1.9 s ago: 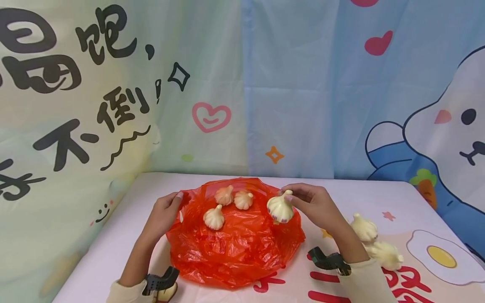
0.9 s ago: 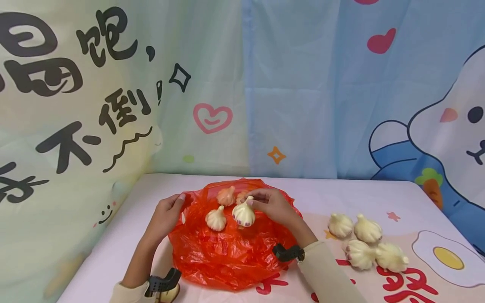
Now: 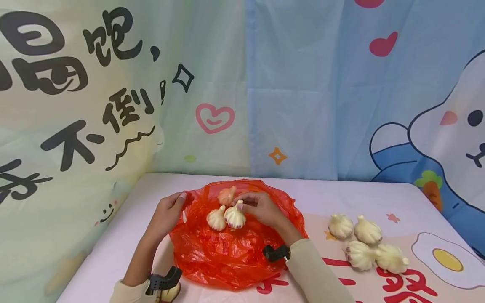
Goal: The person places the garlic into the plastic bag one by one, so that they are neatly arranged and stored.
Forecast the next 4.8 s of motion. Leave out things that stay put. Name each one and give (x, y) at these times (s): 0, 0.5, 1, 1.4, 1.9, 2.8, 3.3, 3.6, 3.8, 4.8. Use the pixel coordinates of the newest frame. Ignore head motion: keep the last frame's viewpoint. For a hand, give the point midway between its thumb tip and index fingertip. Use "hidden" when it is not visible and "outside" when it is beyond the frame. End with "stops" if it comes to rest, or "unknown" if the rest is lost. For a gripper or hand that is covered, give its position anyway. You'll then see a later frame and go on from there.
right hand: (243, 201) (242, 205) (244, 204) (249, 202) (261, 218) (294, 237) (317, 237) (333, 235) (347, 231) (364, 244)

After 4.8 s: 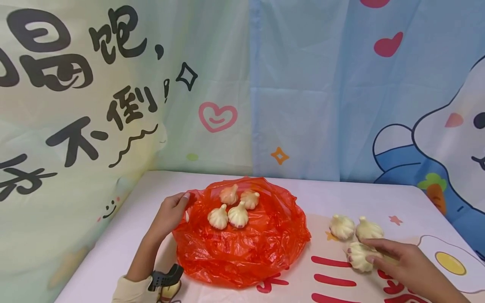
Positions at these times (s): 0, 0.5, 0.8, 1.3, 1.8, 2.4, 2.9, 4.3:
white garlic bulb: (361, 257) (358, 256) (354, 255) (350, 253) (335, 244) (315, 227) (295, 215) (259, 215)
right hand: (365, 246) (361, 250) (356, 248) (353, 242) (340, 230) (323, 212) (307, 200) (265, 200)

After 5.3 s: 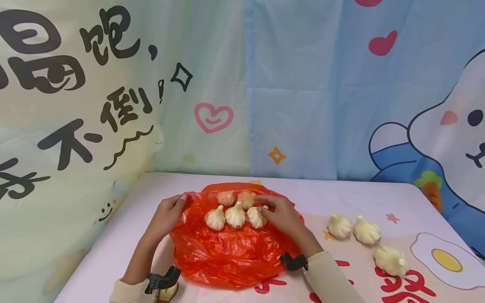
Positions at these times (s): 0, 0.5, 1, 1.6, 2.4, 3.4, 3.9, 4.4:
white garlic bulb: (339, 226) (339, 226) (339, 226) (339, 226) (339, 226) (324, 227) (317, 222) (312, 217)
right hand: (262, 202) (269, 198) (289, 201) (319, 193) (324, 209) (325, 212) (322, 204) (315, 200)

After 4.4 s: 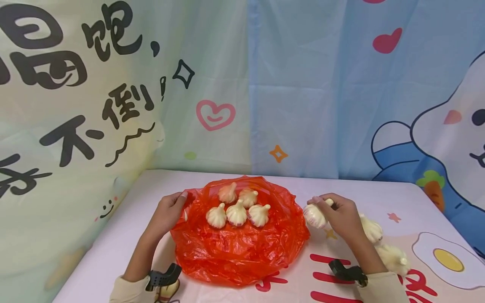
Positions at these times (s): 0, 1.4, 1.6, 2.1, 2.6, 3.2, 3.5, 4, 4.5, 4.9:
white garlic bulb: (316, 215) (266, 218) (253, 221) (229, 231) (219, 241) (223, 245) (224, 244) (220, 243) stops
right hand: (317, 198) (264, 205) (250, 209) (228, 218) (217, 229) (218, 233) (220, 235) (218, 236) (217, 238) (221, 236)

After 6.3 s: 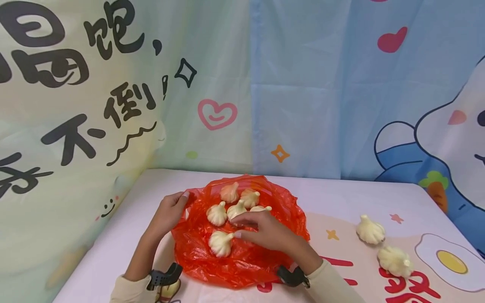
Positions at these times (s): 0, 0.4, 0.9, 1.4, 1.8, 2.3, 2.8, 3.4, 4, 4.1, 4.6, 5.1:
white garlic bulb: (395, 261) (395, 261) (395, 261) (395, 261) (395, 261) (395, 261) (395, 262) (394, 264) (390, 263) (388, 264) (372, 259) (346, 248)
right hand: (239, 226) (260, 229) (292, 235) (332, 237) (378, 236) (398, 244) (389, 251) (387, 251) (387, 251) (386, 251) (372, 242) (346, 231)

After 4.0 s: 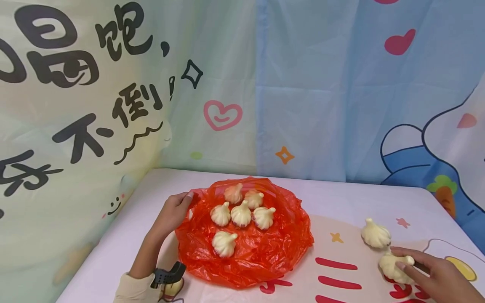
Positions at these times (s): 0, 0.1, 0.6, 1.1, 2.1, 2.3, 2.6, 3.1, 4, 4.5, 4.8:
white garlic bulb: (395, 267) (393, 267) (376, 261) (350, 249) (305, 224) (297, 222) (284, 217) (260, 222) (244, 237) stops
right hand: (393, 256) (392, 255) (377, 245) (350, 234) (306, 214) (301, 211) (289, 207) (265, 212) (247, 225) stops

